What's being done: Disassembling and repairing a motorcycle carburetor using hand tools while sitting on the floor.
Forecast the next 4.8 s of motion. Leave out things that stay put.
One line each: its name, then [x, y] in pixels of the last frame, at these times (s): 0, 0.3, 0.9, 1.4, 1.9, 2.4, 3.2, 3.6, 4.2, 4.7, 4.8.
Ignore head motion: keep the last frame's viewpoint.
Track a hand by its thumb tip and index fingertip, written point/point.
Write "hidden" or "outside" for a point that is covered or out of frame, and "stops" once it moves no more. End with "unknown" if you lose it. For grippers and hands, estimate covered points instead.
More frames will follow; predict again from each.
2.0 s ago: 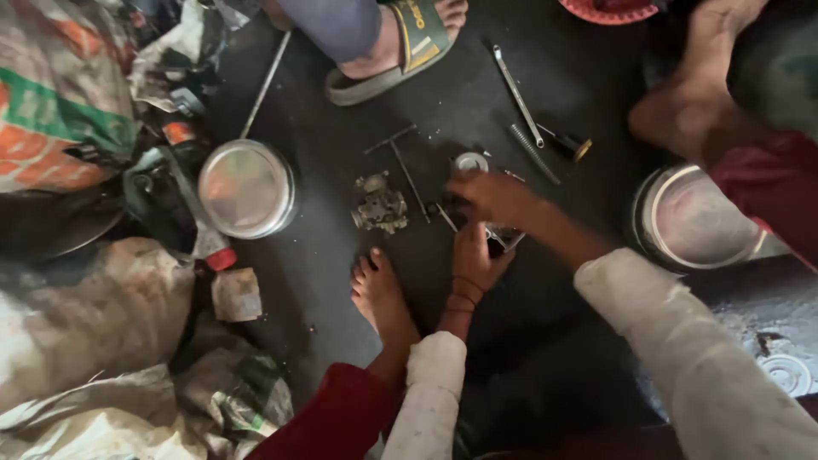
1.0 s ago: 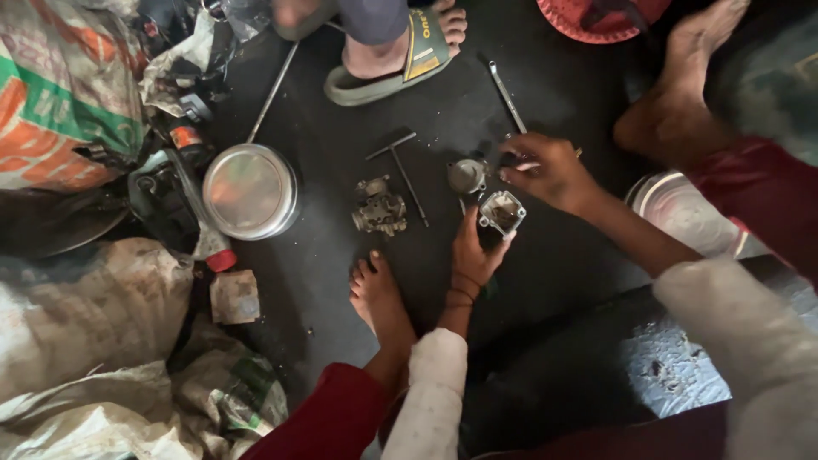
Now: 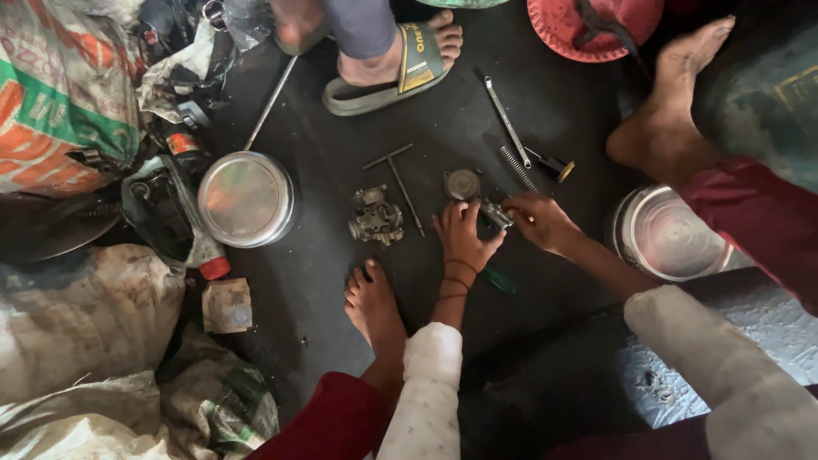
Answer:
metal carburetor body: [376, 217] [376, 217] [376, 217] [354, 207] [217, 175] [173, 217] [120, 194] [140, 198] [224, 214] [254, 253] [261, 231]
green-handled screwdriver: [489, 273] [489, 273] [489, 273] [477, 258] [447, 287] outside [219, 393] [260, 441] [313, 289] [175, 255] [126, 278]
left hand: [502, 234]/[479, 203] [489, 227]/[476, 206] [426, 199]/[356, 168] [348, 188]/[293, 181] [182, 112]/[145, 98] [132, 105]/[107, 35] [100, 168]/[134, 121] [97, 172]/[121, 137] [313, 248]/[226, 111] [251, 238]/[267, 157] [295, 206]/[304, 151]
right hand: [510, 215]/[502, 205] [512, 210]/[509, 192] [505, 131]/[501, 125] [460, 236]/[449, 213] [377, 143]/[381, 133] [410, 249]/[383, 228] [376, 216]/[351, 191] [419, 224]/[391, 206] [376, 130]/[360, 132] [374, 210]/[352, 106] [365, 206]/[336, 97]

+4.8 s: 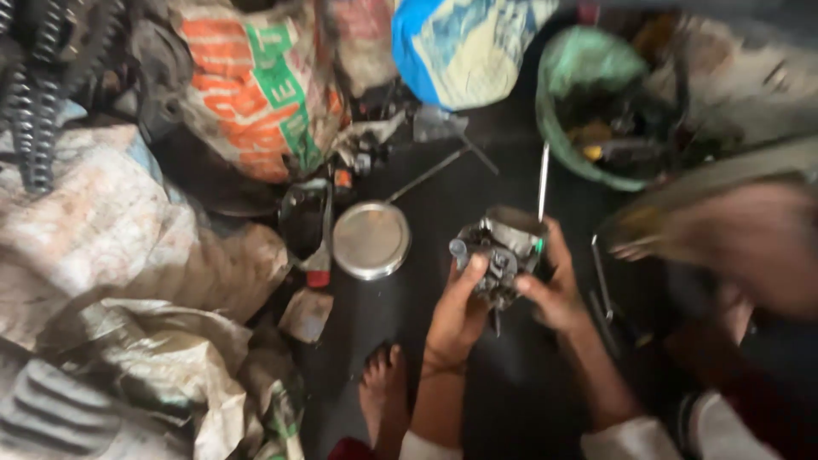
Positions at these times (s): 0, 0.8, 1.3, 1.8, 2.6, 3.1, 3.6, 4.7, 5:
metal carburetor body: [500, 256] [425, 206] [422, 204] [426, 208] [387, 225] [405, 229] [431, 234] [457, 328] [480, 331]
green-handled screwdriver: [539, 236] [519, 327] [506, 334] [508, 337] [492, 343] [515, 334] [518, 337] [525, 400] [514, 399]
left hand: [478, 258]/[486, 232] [431, 222]/[387, 186] [425, 232]/[378, 188] [437, 234]/[375, 197] [398, 255]/[374, 230] [415, 252]/[384, 225] [439, 248]/[403, 219] [453, 346]/[457, 304] [467, 351]/[484, 302]
right hand: [517, 283]/[524, 216] [541, 336]/[512, 349] [528, 331]/[511, 363] [531, 335]/[518, 367] [498, 344]/[478, 371] [506, 334]/[500, 369] [503, 343]/[493, 370] [517, 385]/[501, 394] [504, 388]/[489, 400]

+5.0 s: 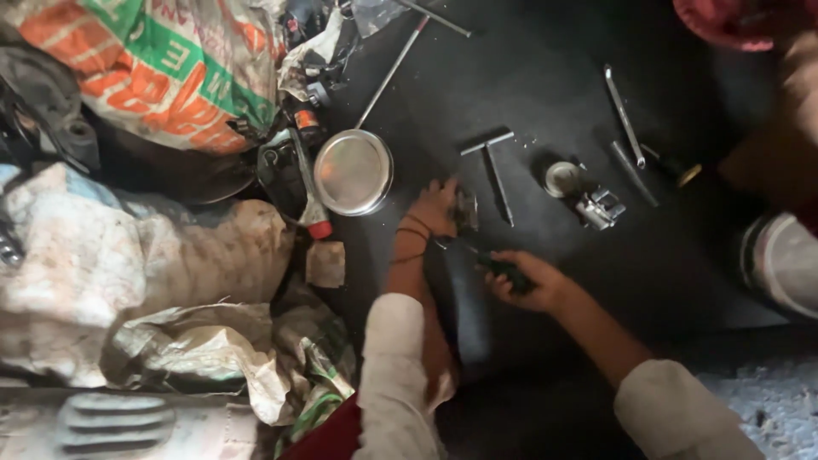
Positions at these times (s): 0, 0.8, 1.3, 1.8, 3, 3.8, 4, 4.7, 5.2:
metal carburetor body: [461, 210] [441, 204] [425, 207] [435, 203] [436, 206] [426, 202] [426, 202] [428, 201] [435, 197]
green-handled screwdriver: [491, 263] [476, 257] [468, 263] [470, 264] [482, 260] [473, 256] stops
left hand: [454, 235]/[455, 180] [443, 185]/[426, 190] [414, 192]/[408, 187] [432, 187]/[426, 187] [427, 188]/[426, 191] [412, 186]/[410, 189] [413, 185]/[409, 189] [414, 185]/[416, 192] [424, 181]/[425, 182]
right hand: [493, 254]/[485, 270] [477, 265]/[474, 278] [475, 269]/[469, 281] [478, 268]/[469, 280] [490, 266]/[475, 277] [481, 261]/[471, 275] stops

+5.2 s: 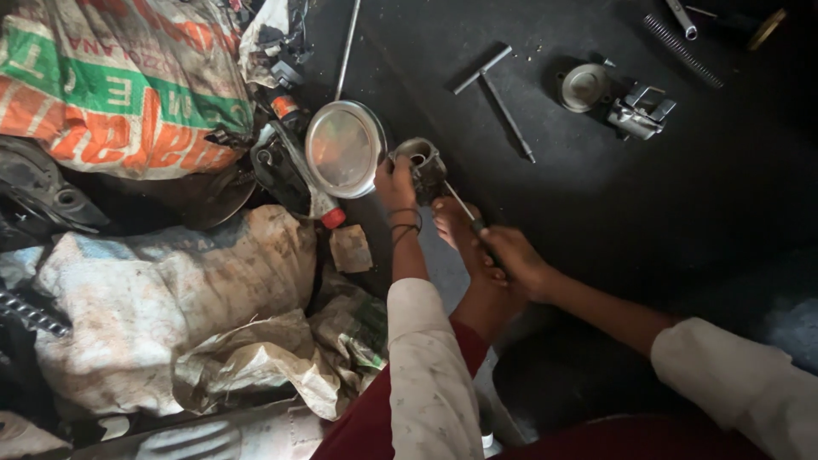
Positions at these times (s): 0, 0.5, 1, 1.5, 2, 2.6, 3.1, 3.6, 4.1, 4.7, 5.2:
metal carburetor body: [421, 169] [424, 164] [420, 163] [427, 162] [423, 157] [426, 149] [429, 149] [429, 144] [428, 143] [414, 150] [404, 155]
green-handled screwdriver: [478, 226] [474, 228] [476, 222] [482, 222] [477, 221] [472, 205] [474, 207] [474, 203] [471, 215] [492, 211] [501, 206]
left hand: [402, 156]/[405, 154] [417, 148]/[410, 151] [412, 151]/[411, 147] [414, 148]/[410, 152] [411, 144]/[405, 147] [413, 135]/[412, 133] [415, 134]/[411, 136] [413, 132]/[407, 131] [426, 127]/[409, 132] [431, 119]/[426, 130] [377, 139]/[389, 138]
right hand: [486, 230]/[477, 244] [485, 228]/[472, 242] [474, 225]/[475, 246] [478, 228]/[491, 243] [482, 222]/[479, 242] [472, 205]/[479, 240] [472, 209]/[474, 243] [477, 205]/[478, 235] [455, 224]/[478, 237] [486, 229]/[498, 240] [501, 227]/[512, 226]

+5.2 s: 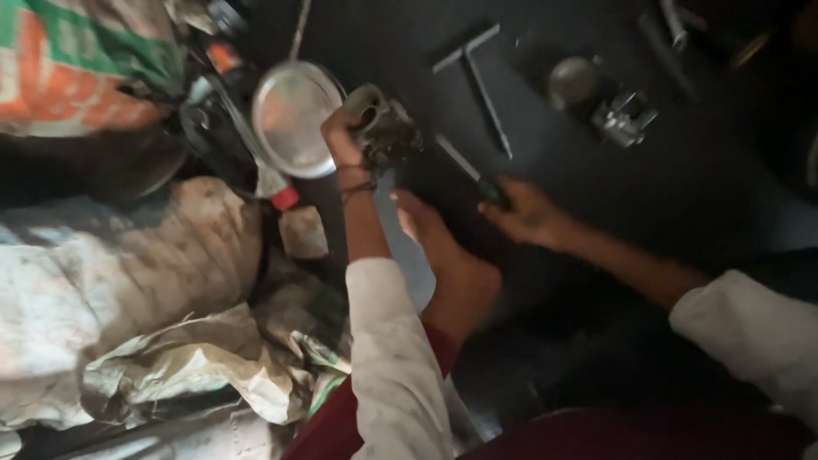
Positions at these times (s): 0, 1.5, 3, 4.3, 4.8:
metal carburetor body: [381, 125] [456, 212] [483, 198] stops
green-handled screwdriver: [484, 187] [441, 196] [459, 229] [437, 229] [441, 217]
left hand: [351, 104]/[364, 105] [465, 269]/[419, 221] [475, 223]/[462, 198] [457, 227]/[453, 203] [465, 214]/[458, 188]
right hand: [484, 208]/[493, 207] [459, 245]/[444, 196] [416, 205]/[445, 230] [403, 246]/[416, 240] [395, 235]/[412, 226]

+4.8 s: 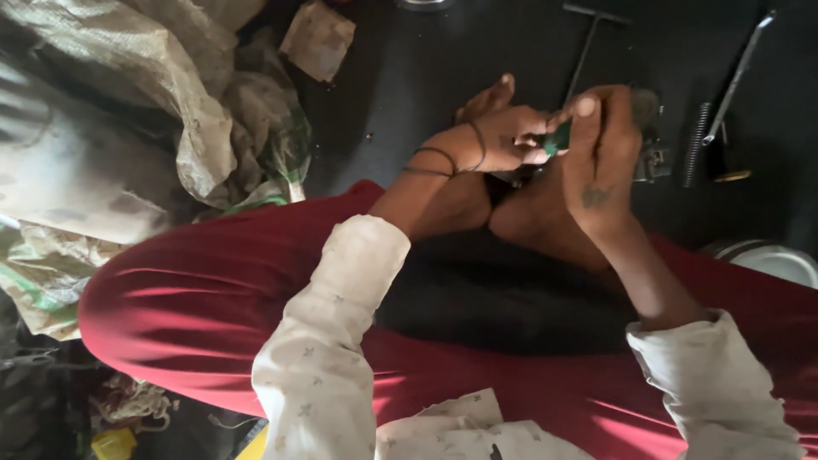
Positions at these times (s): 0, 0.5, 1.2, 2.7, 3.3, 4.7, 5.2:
green-handled screwdriver: [557, 138] [559, 144] [553, 144] hidden hidden [539, 130] [544, 146]
left hand: [544, 159]/[550, 139] [545, 162]/[534, 152] [533, 161]/[544, 141] [504, 104]/[513, 86] [501, 66]/[499, 94] [542, 154]/[529, 129] [529, 159]/[540, 140]
right hand: [585, 99]/[571, 114] [593, 105]/[577, 117] [587, 113]/[573, 120] [555, 182]/[558, 208] [556, 161]/[560, 183] [535, 170]/[551, 122] [552, 176]/[543, 130]

